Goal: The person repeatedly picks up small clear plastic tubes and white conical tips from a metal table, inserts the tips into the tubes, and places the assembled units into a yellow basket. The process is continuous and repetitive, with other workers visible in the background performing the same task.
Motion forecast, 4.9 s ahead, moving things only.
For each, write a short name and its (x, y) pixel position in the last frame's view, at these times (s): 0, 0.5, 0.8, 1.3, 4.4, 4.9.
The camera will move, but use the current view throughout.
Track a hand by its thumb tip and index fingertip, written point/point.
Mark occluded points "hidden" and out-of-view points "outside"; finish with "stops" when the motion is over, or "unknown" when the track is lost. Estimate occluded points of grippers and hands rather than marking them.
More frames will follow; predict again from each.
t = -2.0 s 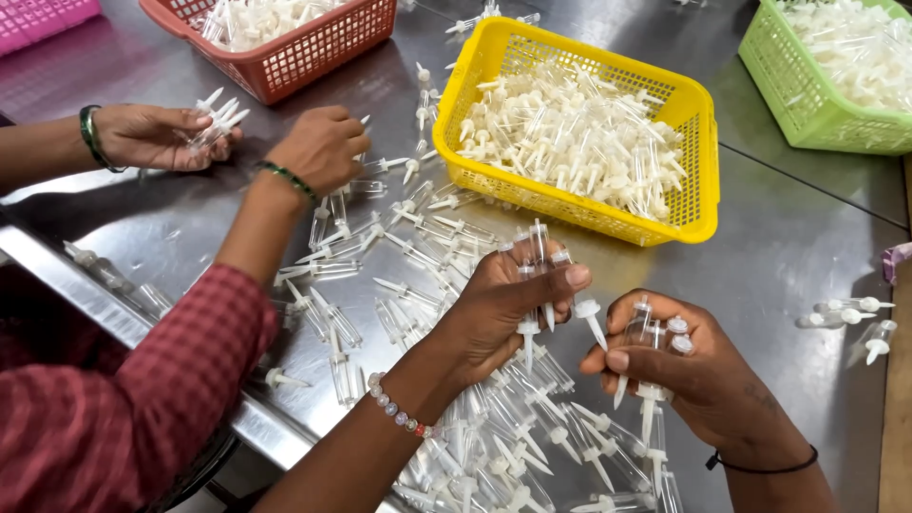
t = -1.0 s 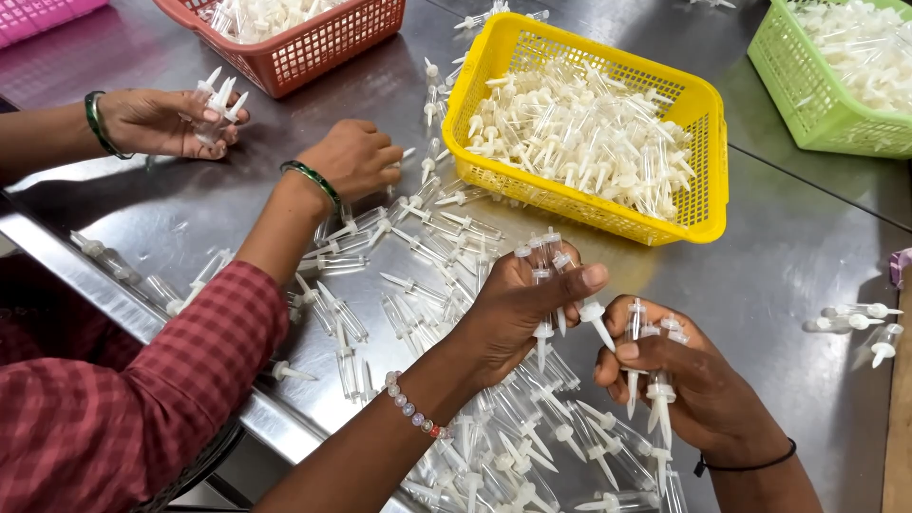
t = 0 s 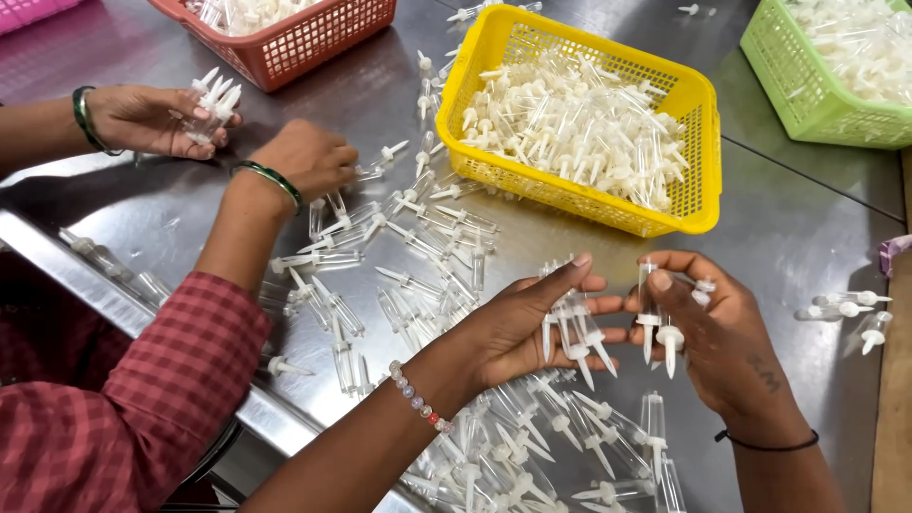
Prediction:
bunch of clear tubes with white tips: (573, 325) (585, 329) (587, 331) (588, 340) hidden hidden
bunch of clear tubes with white tips: (667, 316) (669, 317) (680, 319) (685, 308) hidden hidden
left hand: (580, 262)/(595, 284) (573, 250)/(624, 302) (595, 280)/(612, 301) (610, 317)/(624, 312) (665, 398)/(661, 363) (648, 392)/(660, 377)
right hand: (659, 276)/(642, 267) (642, 282)/(635, 277) (641, 307)/(633, 280) (648, 286)/(647, 266) (684, 423)/(675, 403) (677, 444)/(665, 429)

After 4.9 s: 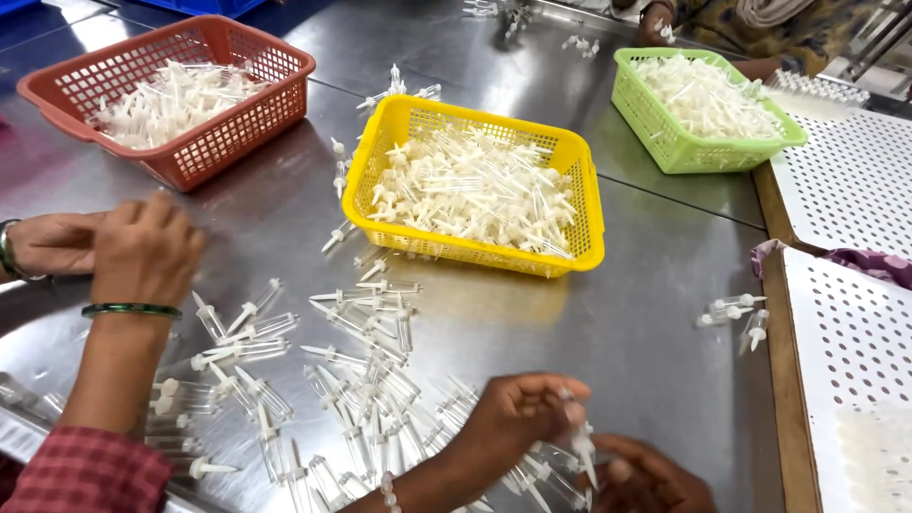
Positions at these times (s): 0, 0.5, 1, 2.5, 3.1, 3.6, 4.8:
bunch of clear tubes with white tips: (579, 432) (503, 380) (548, 385) (529, 438) (571, 451) (522, 382) (556, 464)
bunch of clear tubes with white tips: hidden (585, 452) (631, 451) (674, 481) (695, 497) outside (680, 460)
left hand: (569, 411)/(581, 394) (506, 339)/(529, 337) (562, 401)/(561, 382) (549, 377)/(576, 402) (587, 473)/(581, 427) (546, 382)/(545, 369) (565, 493)/(571, 482)
right hand: (618, 456)/(607, 443) (586, 458)/(589, 430) (638, 447)/(629, 424) (638, 465)/(617, 444) (671, 445)/(665, 469) outside (649, 455)/(645, 443)

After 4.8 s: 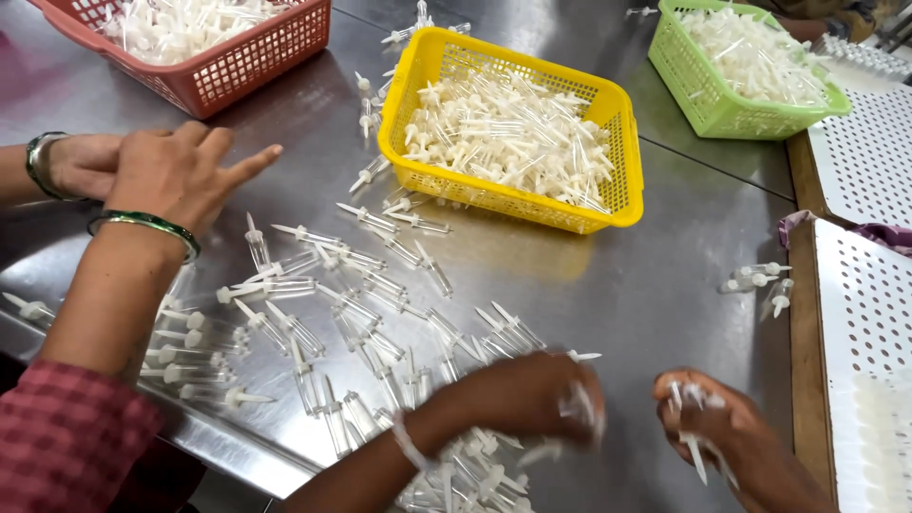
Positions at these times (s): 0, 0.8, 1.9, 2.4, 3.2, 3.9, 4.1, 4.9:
bunch of clear tubes with white tips: (577, 409) (539, 342) (446, 258) (436, 256) (438, 256) (505, 309) (537, 334) (531, 340)
bunch of clear tubes with white tips: (691, 416) (615, 370) (526, 392) (507, 390) (522, 342) (611, 376) (637, 339) (611, 338)
left hand: (586, 435)/(590, 427) (518, 331)/(540, 326) (445, 210)/(454, 206) (425, 209)/(435, 198) (428, 212)/(436, 195) (512, 271)/(518, 252) (558, 315)/(569, 291) (558, 317)/(565, 292)
right hand: (661, 410)/(656, 400) (594, 388)/(595, 371) (522, 417)/(515, 374) (515, 389)/(492, 386) (525, 355)/(517, 329) (593, 375)/(589, 344) (618, 319)/(616, 297) (595, 315)/(584, 298)

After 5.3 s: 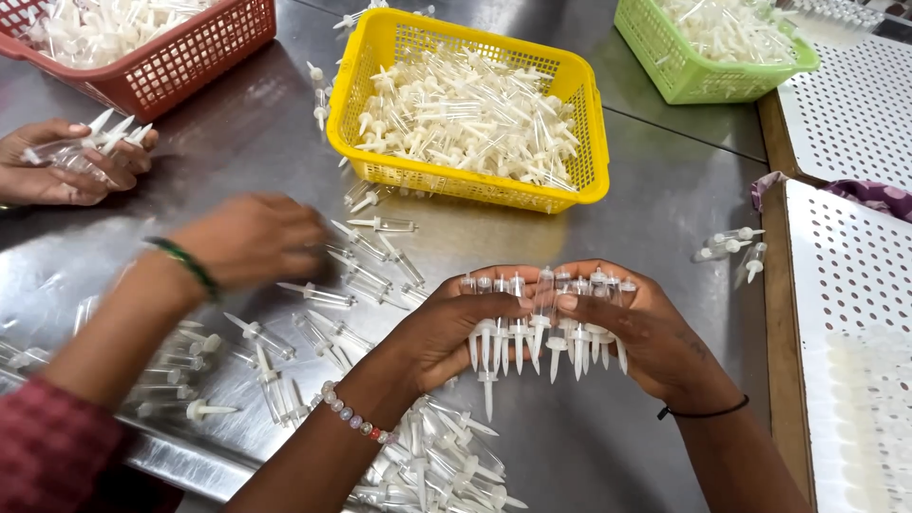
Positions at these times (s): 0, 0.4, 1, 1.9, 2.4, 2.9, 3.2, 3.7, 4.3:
bunch of clear tubes with white tips: (502, 328) (505, 328) (503, 343) (571, 335) (526, 330) (528, 325) (528, 320) (528, 324) (526, 330)
bunch of clear tubes with white tips: (587, 322) (584, 323) (562, 309) (640, 361) (600, 343) (606, 344) (609, 341) (615, 346) (606, 349)
left hand: (525, 302)/(538, 278) (525, 301)/(538, 283) (517, 308)/(528, 297) (602, 355)/(589, 251) (550, 311)/(561, 294) (548, 300)/(564, 284) (548, 291)/(565, 280) (550, 297)/(564, 280) (535, 269)/(561, 285)
right hand: (566, 300)/(554, 280) (560, 302)/(551, 281) (536, 331)/(538, 281) (584, 356)/(641, 311) (578, 340)/(578, 303) (594, 333)/(585, 298) (600, 329)/(587, 297) (603, 327)/(584, 299) (606, 323)/(580, 307)

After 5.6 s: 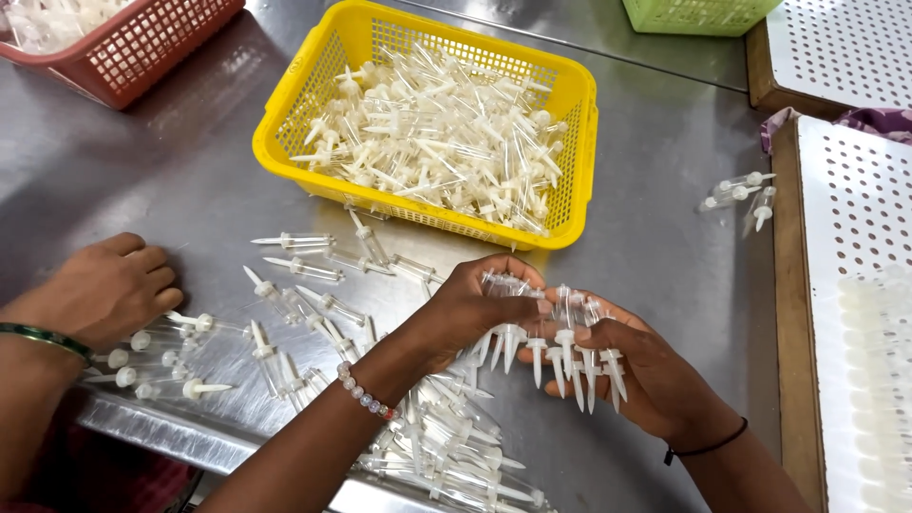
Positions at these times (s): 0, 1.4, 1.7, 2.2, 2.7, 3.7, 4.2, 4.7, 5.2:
bunch of clear tubes with white tips: (509, 316) (512, 326) (519, 327) (521, 326) (523, 324) (520, 331) (523, 330) (540, 345) (537, 279)
bunch of clear tubes with white tips: (584, 349) (589, 326) (594, 329) (607, 330) (606, 333) (596, 342) (587, 337) (586, 344) (576, 315)
left hand: (540, 308)/(538, 287) (556, 307)/(541, 296) (561, 305)/(546, 298) (554, 297)/(551, 295) (556, 301)/(555, 290) (553, 318)/(554, 286) (556, 316)/(551, 293) (587, 332)/(564, 296) (580, 301)/(543, 236)
right hand: (586, 329)/(549, 299) (561, 331)/(564, 302) (571, 327)/(569, 299) (594, 309)/(568, 302) (600, 302)/(562, 294) (578, 313)/(558, 288) (570, 321)/(559, 299) (553, 368)/(560, 293) (527, 324)/(550, 246)

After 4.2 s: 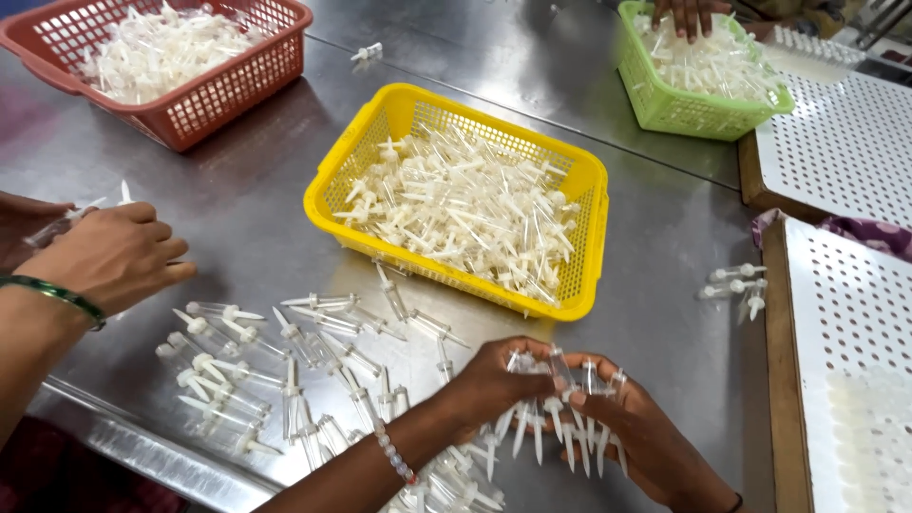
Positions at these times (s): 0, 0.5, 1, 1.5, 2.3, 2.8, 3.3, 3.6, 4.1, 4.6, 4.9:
bunch of clear tubes with white tips: (527, 396) (544, 414) (546, 350) hidden hidden hidden hidden hidden hidden hidden hidden
bunch of clear tubes with white tips: (590, 409) (588, 416) (580, 386) hidden hidden hidden hidden hidden hidden hidden hidden
small cluster of clear tubes with white tips: (737, 286) (737, 286) (737, 286) (721, 299) (695, 320) (609, 414) (635, 429) (680, 438) (665, 451) hidden hidden
clear tube with white tip: hidden hidden hidden hidden hidden hidden hidden (594, 394) (581, 381) (651, 416) (462, 278)
left hand: (561, 386)/(555, 361) (590, 404)/(568, 365) (587, 375)/(552, 310) (492, 99)/outside (130, 238)/(194, 235) (255, 323)/(259, 324) (570, 422)/(588, 419) (582, 415)/(598, 395) (585, 370)/(594, 361) (641, 425)/(636, 397) (464, 302)/(459, 285)
right hand: (574, 391)/(562, 368) (555, 438)/(563, 362) (533, 392)/(557, 318) (530, 142)/(589, 58) (637, 345)/(647, 325) (657, 454)/(642, 408) (661, 484)/(625, 443) (660, 463)/(660, 425) (653, 470)/(650, 444) (599, 404)/(596, 376) (474, 337)/(475, 317)

